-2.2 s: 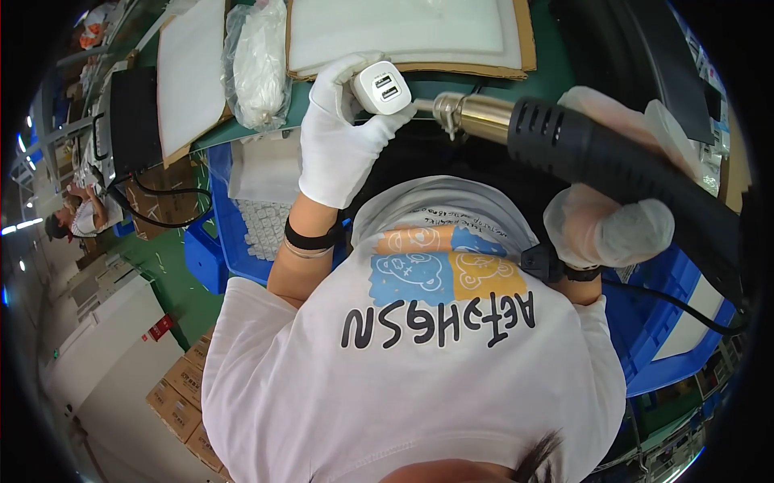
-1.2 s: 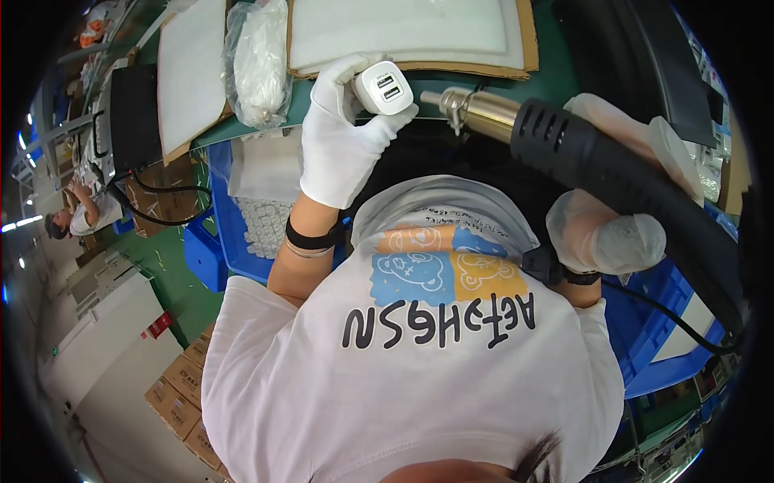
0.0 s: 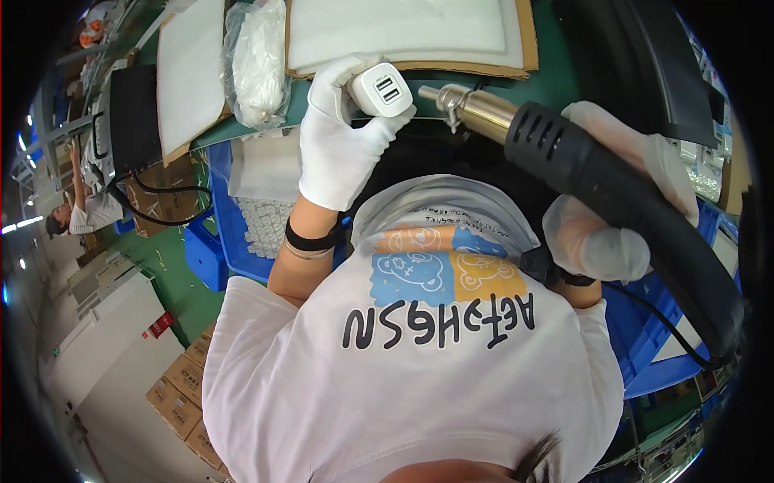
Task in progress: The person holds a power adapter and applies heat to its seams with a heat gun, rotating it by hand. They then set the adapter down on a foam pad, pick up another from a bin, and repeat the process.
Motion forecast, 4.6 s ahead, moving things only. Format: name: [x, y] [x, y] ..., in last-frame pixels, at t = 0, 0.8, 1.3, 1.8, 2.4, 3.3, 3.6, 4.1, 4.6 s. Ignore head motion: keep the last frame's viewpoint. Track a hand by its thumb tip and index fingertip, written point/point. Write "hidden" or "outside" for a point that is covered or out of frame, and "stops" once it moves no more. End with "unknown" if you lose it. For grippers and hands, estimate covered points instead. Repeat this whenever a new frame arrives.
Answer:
black heat gun: [590, 170] [583, 192] [600, 162] [606, 160] [629, 151] [612, 159] [604, 153] [600, 157] [603, 159]
white USB power adapter: [381, 91] [385, 95] [391, 98] [394, 102] [366, 92] [369, 101] [374, 99] [381, 103] [380, 101]
left hand: [410, 117]/[368, 63] [409, 121]/[371, 69] [416, 131]/[388, 73] [415, 132]/[387, 72] [401, 120]/[382, 69] [390, 123]/[380, 84] [389, 122]/[383, 85] [391, 128]/[393, 89] [391, 131]/[394, 87]
right hand: [617, 290]/[633, 139] [624, 280]/[625, 145] [648, 256]/[653, 127] [646, 232]/[643, 108] [682, 209]/[665, 111] [672, 236]/[660, 107] [663, 223]/[648, 95] [658, 232]/[644, 93] [656, 261]/[651, 105]

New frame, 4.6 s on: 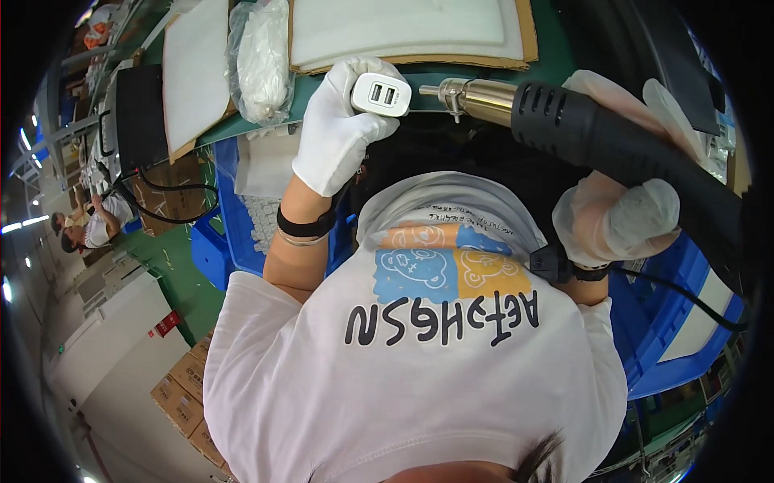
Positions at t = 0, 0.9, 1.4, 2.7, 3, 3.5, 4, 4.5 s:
black heat gun: [601, 139] [591, 126] hidden [588, 122] [582, 115] [577, 105] [632, 123] [600, 101]
white USB power adapter: [381, 94] [389, 102] [392, 102] [381, 96] [384, 94] [387, 95] [367, 76] [359, 89]
left hand: [392, 124]/[394, 80] [401, 128]/[399, 84] [401, 130]/[402, 84] [396, 125]/[388, 79] [397, 121]/[390, 76] [399, 125]/[397, 77] [323, 57]/[382, 40] [317, 48]/[375, 76]

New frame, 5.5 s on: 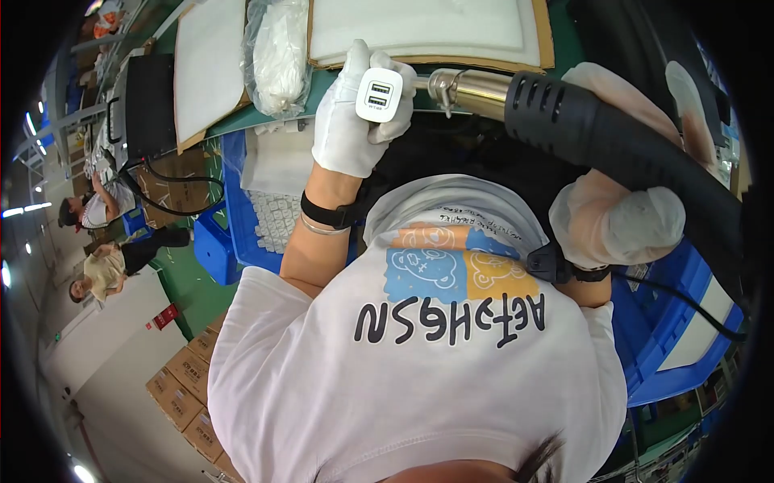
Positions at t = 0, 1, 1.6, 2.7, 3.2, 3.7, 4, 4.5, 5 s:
black heat gun: [599, 135] [609, 139] [674, 156] [664, 121] [621, 14] [587, 34] [569, 18] [555, 14] [561, 20]
white USB power adapter: [379, 95] [386, 98] [417, 65] [378, 57] [366, 55] [190, 67] [167, 30] hidden hidden
left hand: [345, 45]/[382, 78] [354, 46]/[391, 82] [363, 56]/[406, 33] [343, 53]/[411, 39] [327, 57]/[393, 38] [189, 64]/[189, 50] [172, 21]/[165, 19] [197, 8]/[192, 5] [200, 6]/[193, 2]
right hand: [654, 229]/[650, 57] [671, 226]/[675, 88] [712, 234]/[713, 135] [705, 231]/[715, 142] unknown

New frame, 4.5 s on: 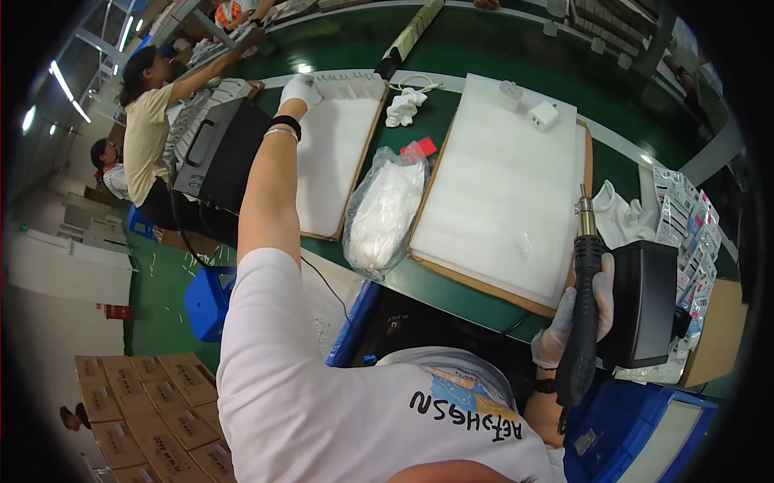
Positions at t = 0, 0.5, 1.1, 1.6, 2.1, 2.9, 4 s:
black heat gun: [587, 284] [588, 288] [589, 298] [588, 293] [585, 311] [597, 380] [578, 380]
white USB power adapter: [510, 95] [510, 95] [510, 95] [499, 95] [514, 312] [474, 292] [473, 297]
left hand: [316, 88]/[312, 80] [319, 89]/[315, 78] [472, 76]/[464, 48] [502, 105]/[499, 82] [505, 341]/[518, 280] [476, 318]/[481, 267] [476, 321]/[476, 273]
right hand: [573, 291]/[602, 285] [572, 295]/[601, 287] [569, 327]/[604, 288] [566, 294]/[603, 283] [565, 311]/[599, 293] [614, 416]/[639, 349] [597, 431]/[630, 359]

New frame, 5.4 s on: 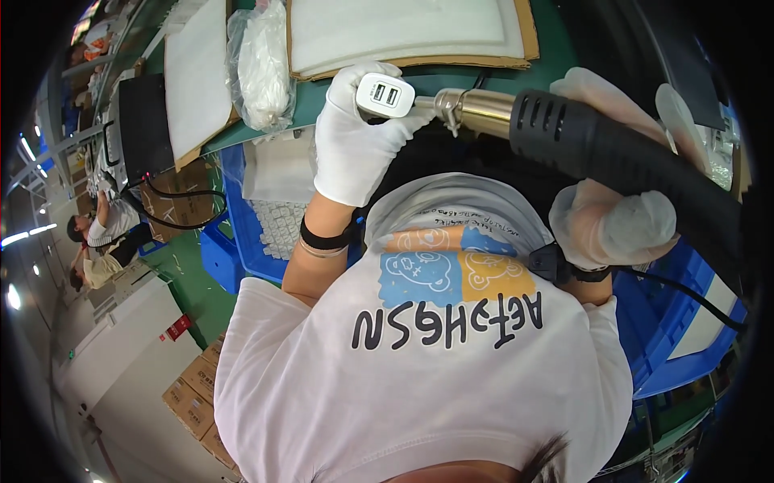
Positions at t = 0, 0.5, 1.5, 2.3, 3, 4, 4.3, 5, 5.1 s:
black heat gun: [602, 147] [600, 159] [596, 150] [597, 166] [599, 155] [599, 168] [595, 162] [606, 146] [611, 149]
left hand: [427, 121]/[393, 77] [429, 120]/[396, 78] [410, 113]/[401, 73] [431, 115]/[393, 79] [422, 120]/[386, 67] [418, 114]/[388, 68] [430, 115]/[390, 68] [421, 113]/[384, 68] [421, 111]/[386, 66]
right hand: [646, 218]/[633, 67] [666, 248]/[668, 89] [647, 231]/[647, 80] [651, 242]/[648, 83] [661, 254]/[657, 91] [658, 256]/[654, 104] [663, 243]/[656, 89] [661, 253]/[663, 99] [667, 248]/[666, 100]

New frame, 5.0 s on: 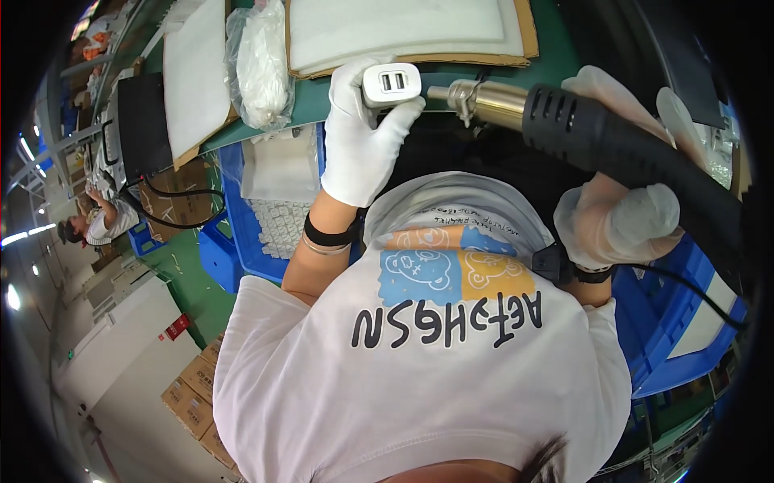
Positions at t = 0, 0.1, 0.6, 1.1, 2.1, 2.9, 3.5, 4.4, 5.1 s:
black heat gun: [607, 144] [612, 147] [598, 149] [583, 149] [591, 152] [576, 128] [649, 100] [628, 117] [594, 3]
white USB power adapter: [391, 83] [389, 87] [389, 85] [392, 86] [391, 88] [392, 92] [387, 67] [359, 67] [170, 80]
left hand: [420, 110]/[383, 65] [420, 109]/[385, 64] [418, 108]/[387, 64] [415, 108]/[388, 63] [411, 106]/[380, 64] [415, 105]/[387, 66] [338, 61]/[393, 44] [379, 88]/[310, 44] [184, 86]/[159, 75]
right hand: [662, 252]/[664, 98] [668, 247]/[667, 99] [661, 217]/[658, 77] [647, 244]/[631, 75] [660, 242]/[641, 74] [654, 234]/[629, 48] [720, 222]/[691, 84] [713, 197]/[683, 85] [592, 21]/outside

